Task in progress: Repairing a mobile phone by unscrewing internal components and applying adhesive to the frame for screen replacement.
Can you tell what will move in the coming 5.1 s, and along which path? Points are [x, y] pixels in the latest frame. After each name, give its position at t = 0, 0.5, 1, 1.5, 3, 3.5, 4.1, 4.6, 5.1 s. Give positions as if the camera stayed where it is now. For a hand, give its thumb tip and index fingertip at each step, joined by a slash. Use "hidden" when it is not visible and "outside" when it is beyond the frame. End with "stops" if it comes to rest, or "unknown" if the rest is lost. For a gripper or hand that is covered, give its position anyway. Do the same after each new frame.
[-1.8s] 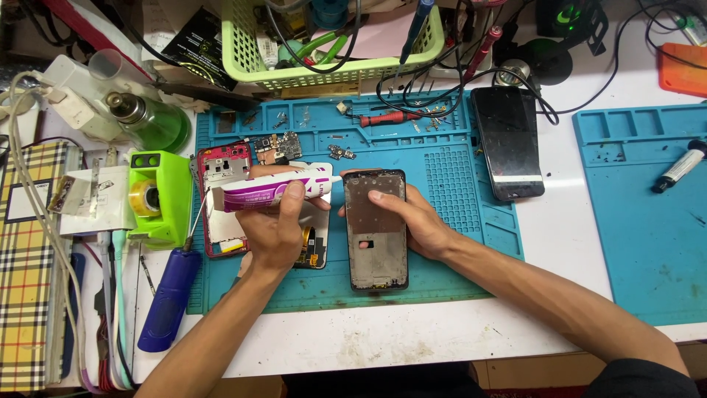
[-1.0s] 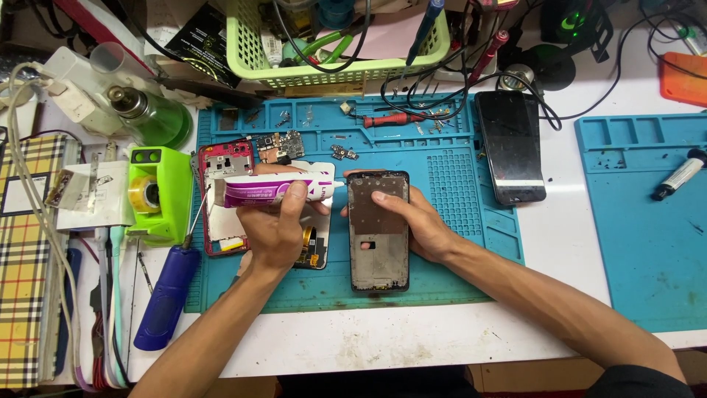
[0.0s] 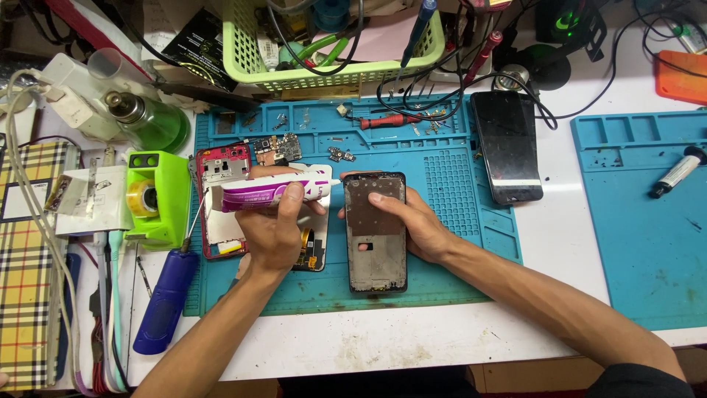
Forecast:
left hand: [301, 187]/[302, 180] [299, 186]/[300, 179] [298, 186]/[301, 177] [301, 185]/[303, 177] [306, 193]/[308, 188] [314, 193]/[315, 193] stops
right hand: [364, 184]/[367, 181] [366, 184]/[368, 180] [365, 184]/[366, 181] [364, 185]/[363, 182] [376, 205]/[374, 187] stops

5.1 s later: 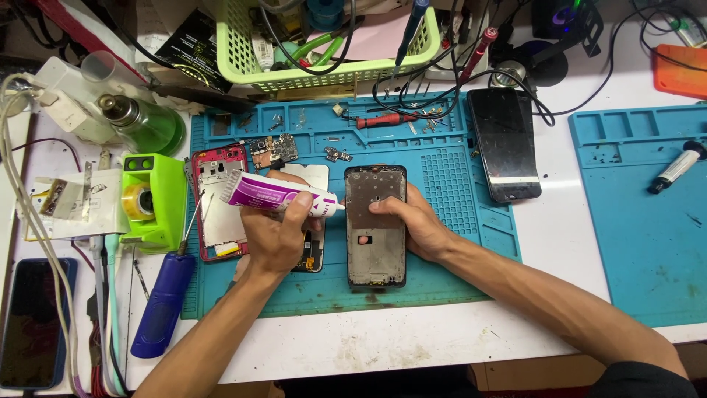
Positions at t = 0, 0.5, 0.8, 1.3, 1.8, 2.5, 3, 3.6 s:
purple and white glue tube: [283, 196] [279, 195] [277, 194] [277, 194] [277, 192] [270, 186] [268, 184] [274, 188]
black and gray phone frame: [376, 227] [375, 227] [376, 227] [375, 228] [375, 227] [372, 211] [365, 219] [370, 201]
left hand: [309, 196]/[309, 193] [304, 193]/[307, 191] [302, 194]/[306, 190] [302, 191]/[306, 188] [303, 190]/[305, 185] [296, 189]/[301, 177] [291, 184]/[296, 185] [289, 188]/[307, 187]
right hand: [371, 202]/[372, 184] [371, 200]/[372, 185] [371, 201]/[371, 187] [371, 203]/[374, 185] [369, 201]/[367, 189] [373, 194]/[366, 177] [370, 223]/[360, 209] [377, 193]/[367, 169]

